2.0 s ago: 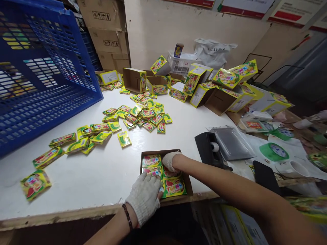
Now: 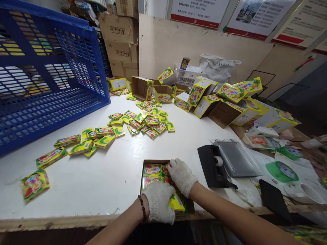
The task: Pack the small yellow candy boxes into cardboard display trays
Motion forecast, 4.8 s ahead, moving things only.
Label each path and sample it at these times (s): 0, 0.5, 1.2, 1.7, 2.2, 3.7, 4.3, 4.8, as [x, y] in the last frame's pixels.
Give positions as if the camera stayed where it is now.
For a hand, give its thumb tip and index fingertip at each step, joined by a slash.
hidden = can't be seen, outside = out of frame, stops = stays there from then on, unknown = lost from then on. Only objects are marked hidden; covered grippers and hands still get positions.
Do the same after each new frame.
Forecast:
small yellow candy box: [105, 142] [105, 142] [105, 142] [105, 142] [105, 142] [105, 142] [116, 156] [176, 197]
small yellow candy box: [81, 148] [81, 148] [81, 148] [81, 148] [81, 148] [81, 148] [81, 148] [90, 151]
small yellow candy box: [91, 150] [91, 150] [91, 150] [91, 150] [91, 150] [91, 150] [91, 150] [98, 149]
left hand: [176, 219]/[171, 200] [174, 217]/[171, 200] [175, 216]/[171, 200] [174, 216]/[172, 199] [170, 208]/[172, 192] [143, 161]/[144, 156] [108, 155]/[113, 158] [98, 150]/[97, 146]
right hand: [172, 171]/[169, 168] [173, 168]/[171, 167] [173, 168]/[171, 167] [174, 179]/[170, 176] [169, 178]/[165, 177] [174, 177]/[168, 176] [166, 171]/[155, 166] [180, 191]/[177, 190]

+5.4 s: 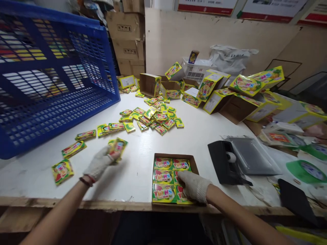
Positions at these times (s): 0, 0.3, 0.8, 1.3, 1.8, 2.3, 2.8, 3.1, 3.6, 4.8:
small yellow candy box: [118, 148] [155, 173] [162, 176] [161, 177] [161, 177] [161, 177] [161, 177] [161, 177] [161, 177] hidden
small yellow candy box: [109, 145] [107, 148] [114, 146] [140, 149] [162, 163] [157, 165] [160, 163] [161, 162] [161, 162] hidden
small yellow candy box: [62, 171] [62, 171] [62, 171] [62, 171] [62, 171] [60, 169] [158, 163] [182, 174] [179, 176] [179, 177]
small yellow candy box: [74, 149] [74, 149] [74, 149] [74, 149] [74, 149] [74, 149] [74, 149] [81, 145] [121, 154] [177, 162]
left hand: [119, 151]/[116, 150] [155, 174]/[155, 170] [118, 152]/[116, 149] [136, 148]/[140, 147] [128, 157]/[127, 153] [71, 167]/[59, 166] [150, 168]/[149, 149] [88, 146]/[82, 144] [120, 158]/[113, 145] [168, 165]/[172, 166]
right hand: [184, 193]/[178, 182] [165, 168]/[158, 164] [168, 172]/[167, 173] [159, 161]/[155, 163] [172, 159]/[165, 155] [167, 167]/[160, 164] [166, 160]/[160, 153] [190, 171]/[186, 169] [179, 172]/[178, 172] [182, 167]/[178, 161]

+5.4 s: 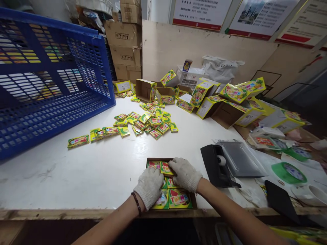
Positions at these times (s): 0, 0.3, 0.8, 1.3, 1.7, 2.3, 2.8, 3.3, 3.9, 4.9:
small yellow candy box: [97, 135] [97, 135] [97, 135] [97, 135] [97, 135] [97, 135] [97, 135] [97, 135] [97, 135] [108, 164]
small yellow candy box: [110, 131] [110, 131] [110, 131] [112, 132] [124, 149] [125, 168] [151, 181] [165, 167] hidden hidden
small yellow candy box: [124, 131] [124, 131] [124, 131] [124, 131] [132, 139] [131, 151] stops
small yellow candy box: hidden hidden hidden hidden hidden hidden [115, 171] [115, 171] [140, 170] [155, 167]
small yellow candy box: hidden hidden [155, 135] [155, 135] [156, 144] [158, 193] [156, 200] stops
small yellow candy box: hidden hidden hidden hidden [144, 139] [145, 150] stops
small yellow candy box: hidden hidden hidden hidden [140, 130] [152, 143] stops
small yellow candy box: hidden hidden hidden hidden [151, 131] [166, 147] stops
left hand: [159, 183]/[159, 182] [159, 185]/[159, 182] [159, 188]/[159, 184] [109, 123]/[99, 122] [124, 145]/[122, 144] [127, 172]/[121, 163] [146, 190]/[144, 170] [150, 177]/[146, 159] [138, 173]/[136, 158] [108, 169]/[101, 163]
right hand: [174, 176]/[170, 168] [177, 172]/[173, 166] [177, 179]/[174, 172] [165, 128]/[163, 122] [151, 135]/[152, 128] [168, 205]/[159, 186] [167, 187]/[162, 182] [164, 166]/[162, 157] [155, 168]/[152, 166] [156, 161]/[156, 163]

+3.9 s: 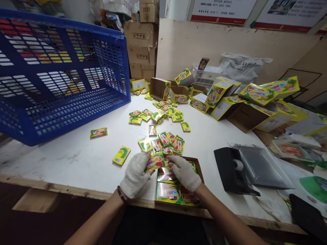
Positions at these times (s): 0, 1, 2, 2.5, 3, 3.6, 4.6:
small yellow candy box: [122, 155] [123, 154] [191, 162] [188, 193] [186, 193] [193, 195] [193, 195]
small yellow candy box: [145, 144] [145, 144] [145, 144] [147, 141] [147, 141] [189, 176] [193, 177]
small yellow candy box: [155, 162] [168, 161] [168, 160] [168, 160] [168, 160] [168, 160] hidden
small yellow candy box: [157, 146] [157, 146] [157, 146] [157, 146] [157, 146] [157, 145] [173, 146]
left hand: [151, 165]/[151, 150] [124, 159]/[118, 152] [181, 163]/[182, 167] [153, 151]/[154, 146] [148, 139]/[150, 140] [156, 144]/[153, 142] [173, 149]/[170, 144]
right hand: [168, 162]/[164, 160] [169, 156]/[168, 158] [194, 158]/[190, 153] [186, 183]/[186, 188] [184, 186]/[182, 180] [187, 168]/[183, 170] [179, 147]/[174, 142]

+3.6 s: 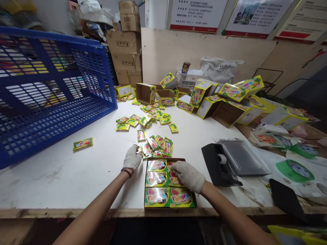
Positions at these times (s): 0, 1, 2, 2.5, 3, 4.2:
small yellow candy box: [146, 150] [159, 150] [176, 166] hidden hidden hidden
small yellow candy box: [153, 143] hidden [153, 143] [147, 141] [158, 178] [167, 181]
small yellow candy box: hidden hidden [158, 141] [158, 141] [158, 141] [144, 144]
left hand: [143, 150]/[141, 148] [157, 153]/[156, 149] [152, 144]/[152, 137] [146, 140]/[144, 135] [151, 177]/[148, 169] [145, 146]/[141, 143]
right hand: [175, 171]/[172, 173] [164, 151]/[160, 146] [166, 181]/[165, 167] [168, 174]/[170, 166] [170, 173]/[165, 166] [169, 189]/[170, 168]

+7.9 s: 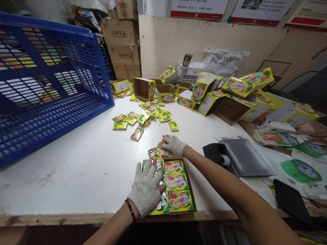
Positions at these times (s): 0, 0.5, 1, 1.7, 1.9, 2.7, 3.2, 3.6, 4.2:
small yellow candy box: [165, 148] [175, 196] [174, 202] [179, 202] stops
small yellow candy box: hidden [165, 144] [165, 144] [167, 144] [176, 153] [183, 158] [187, 163] [174, 184] [176, 179]
small yellow candy box: [137, 134] [137, 134] [137, 134] [137, 134] [137, 134] [137, 134] [137, 134] [137, 134] [151, 137]
left hand: [163, 184]/[164, 167] [163, 182]/[164, 167] [171, 214]/[169, 186] [163, 213]/[173, 196] [165, 213]/[173, 195] [167, 212]/[172, 200] [165, 213]/[171, 205] [138, 147]/[139, 142] [150, 143]/[147, 131]
right hand: [170, 150]/[163, 145] [179, 217]/[176, 191] [167, 230]/[166, 189] [171, 146]/[166, 143] [183, 149]/[178, 142] [184, 162]/[185, 160] [189, 170]/[182, 157] [186, 189]/[171, 181] [178, 173]/[174, 165]

